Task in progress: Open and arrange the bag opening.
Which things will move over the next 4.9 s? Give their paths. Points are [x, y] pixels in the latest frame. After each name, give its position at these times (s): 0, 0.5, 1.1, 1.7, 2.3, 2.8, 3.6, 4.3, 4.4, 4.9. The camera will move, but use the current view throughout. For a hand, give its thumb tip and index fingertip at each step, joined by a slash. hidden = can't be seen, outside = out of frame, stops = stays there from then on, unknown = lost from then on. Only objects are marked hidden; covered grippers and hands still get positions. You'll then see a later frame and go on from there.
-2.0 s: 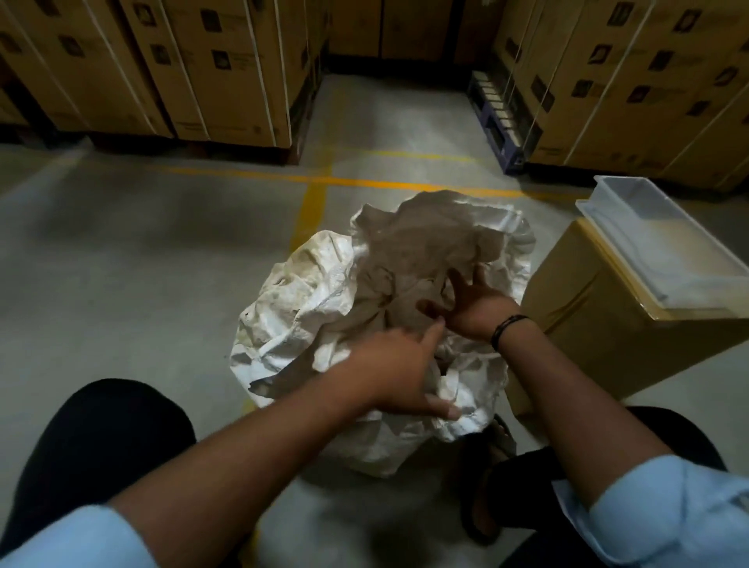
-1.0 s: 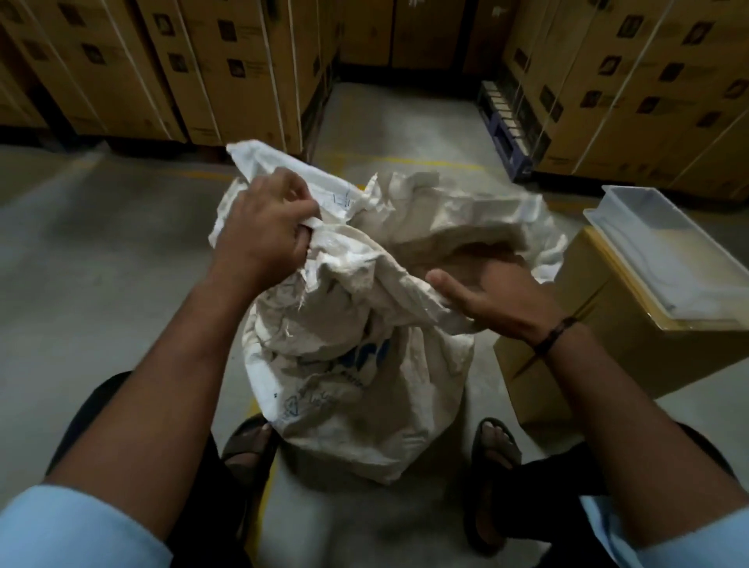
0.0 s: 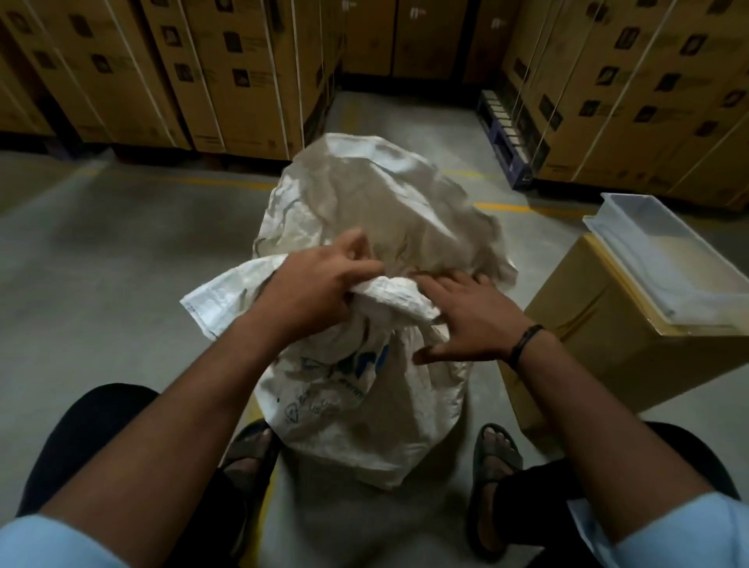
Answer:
white woven sack: [372, 310] [390, 329] [379, 333] [388, 312] [381, 334] [384, 337] [389, 311] [383, 334] [385, 338] [374, 334]
left hand: [351, 287]/[380, 280] [403, 263]/[401, 268] [344, 299]/[387, 281] [323, 277]/[349, 263] [386, 319]/[374, 273] [366, 321]/[395, 277] [337, 270]/[340, 253] [382, 352]/[391, 312] [372, 356]/[390, 321] [347, 313]/[366, 307]
right hand: [417, 352]/[415, 284] [466, 255]/[465, 228] [460, 254]/[443, 276] [420, 266]/[432, 257] [400, 283]/[387, 248] [403, 303]/[406, 282] [440, 290]/[442, 272] [435, 381]/[405, 307] [440, 382]/[426, 325] [449, 381]/[438, 329]

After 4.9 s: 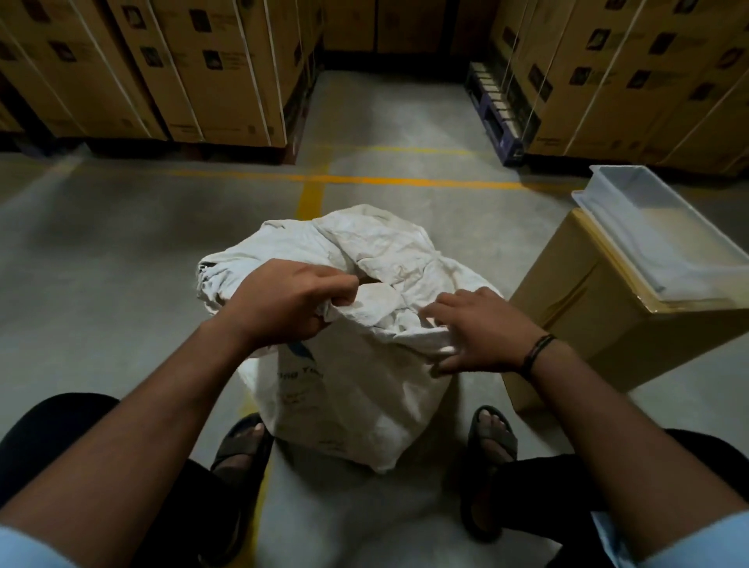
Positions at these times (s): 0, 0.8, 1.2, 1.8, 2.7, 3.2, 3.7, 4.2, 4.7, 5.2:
white woven sack: [351, 328] [342, 333] [347, 332] [353, 329] [369, 345] [361, 352] [367, 358] [370, 364] [369, 364] [365, 356]
left hand: [320, 308]/[338, 300] [363, 306]/[373, 269] [407, 334]/[398, 292] [406, 356]/[420, 316] [323, 293]/[328, 301] [308, 298]/[308, 300] [287, 258]/[296, 280] [308, 283]/[300, 281] [321, 333]/[273, 327] [282, 319]/[293, 312]
right hand: [433, 372]/[421, 318] [426, 331]/[413, 242] [433, 295]/[428, 278] [469, 268]/[474, 228] [454, 271]/[436, 272] [359, 288]/[379, 232] [402, 255]/[411, 268] [448, 265]/[468, 274] [301, 455]/[351, 348] [326, 434]/[353, 331]

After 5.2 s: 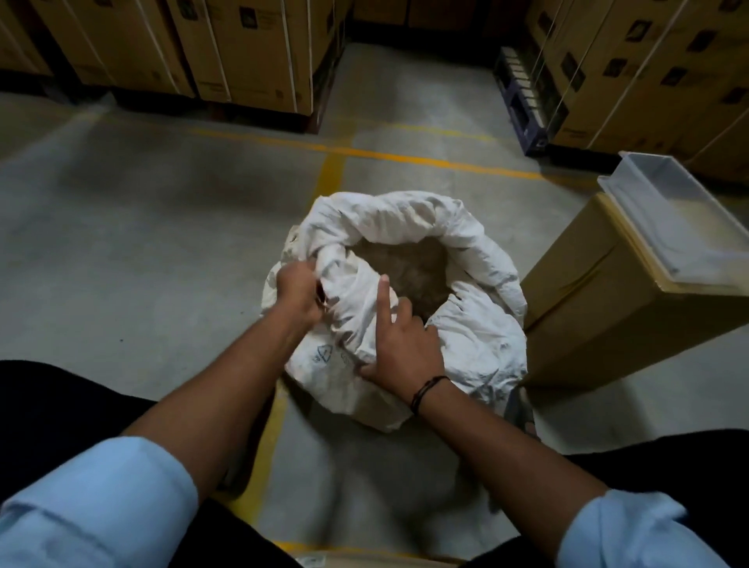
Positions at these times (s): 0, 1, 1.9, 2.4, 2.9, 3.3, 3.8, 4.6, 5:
white woven sack: [394, 305] [376, 294] [382, 290] [374, 296] [379, 294] [371, 301] [381, 298] [383, 268] [383, 270]
left hand: [320, 264]/[329, 260] [344, 321]/[365, 283] [389, 321]/[362, 297] [352, 339]/[366, 304] [403, 353]/[396, 312] [387, 353]/[390, 319] [409, 346]/[385, 314] [357, 236]/[367, 168] [331, 209]/[340, 157]
right hand: [353, 371]/[387, 279] [349, 347]/[364, 263] [394, 289]/[385, 257] [388, 364]/[381, 279] [402, 316]/[402, 278] [425, 363]/[419, 299] [449, 338]/[439, 300] [403, 230]/[417, 168] [445, 177]/[451, 172]

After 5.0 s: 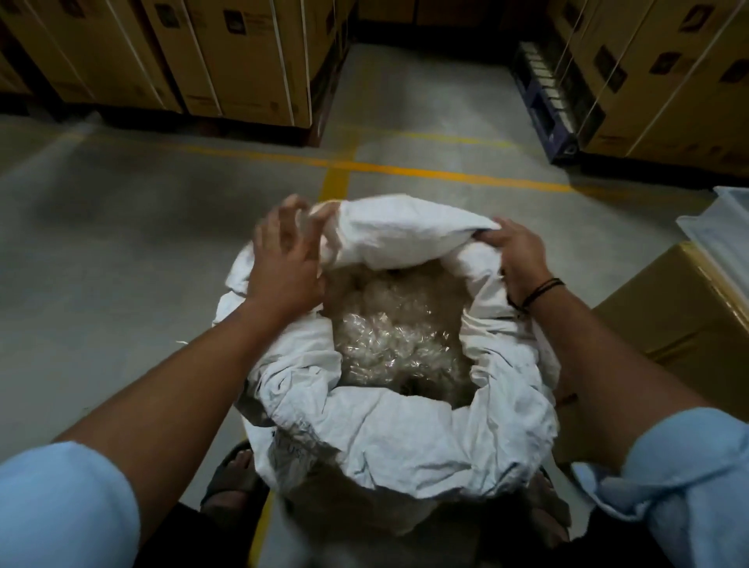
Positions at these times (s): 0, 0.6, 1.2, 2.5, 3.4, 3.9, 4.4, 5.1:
white woven sack: [390, 357] [400, 371] [382, 379] [391, 390] [391, 381] [395, 380] [394, 408] [381, 425]
left hand: [319, 277]/[329, 209] [320, 256]/[261, 208] [249, 288]/[251, 286] [253, 318]/[236, 333] [334, 247]/[322, 222] [311, 234]/[270, 230] [300, 390]/[231, 384] [223, 409]/[246, 402]
right hand: [473, 229]/[479, 219] [490, 248]/[554, 191] [506, 289]/[567, 269] [539, 337]/[578, 351] [444, 256]/[470, 209] [467, 236]/[506, 216] [505, 395]/[562, 431] [564, 416]/[498, 408]

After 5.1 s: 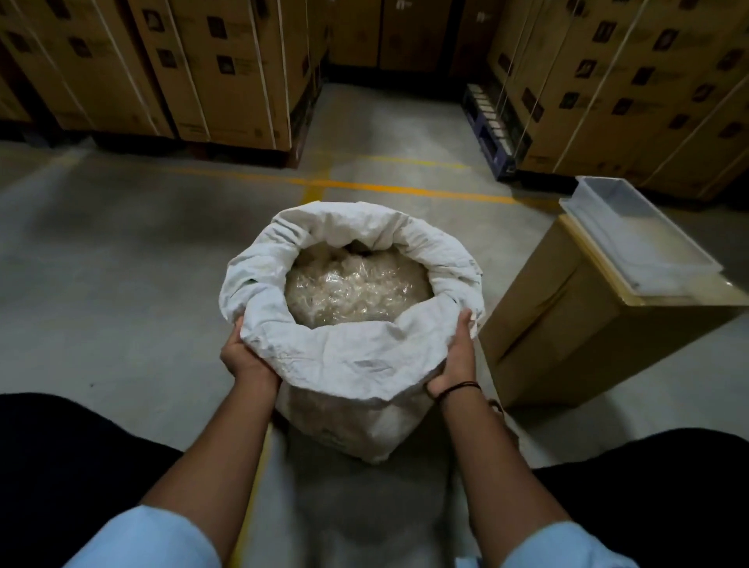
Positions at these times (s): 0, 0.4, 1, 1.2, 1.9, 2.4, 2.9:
white woven sack: [353, 322] [362, 320] [352, 319] [362, 317] [359, 321] [355, 328] [356, 303]
left hand: [243, 319]/[263, 301] [318, 268]/[274, 228] [356, 328]/[368, 296] [391, 372]/[386, 295] [320, 357]/[337, 337] [345, 316]/[332, 284] [347, 273]/[337, 252]
right hand: [468, 303]/[435, 320] [475, 301]/[444, 288] [436, 288]/[433, 333] [410, 311]/[411, 329] [375, 374]/[374, 308] [375, 315]/[370, 262] [362, 262]/[373, 227]

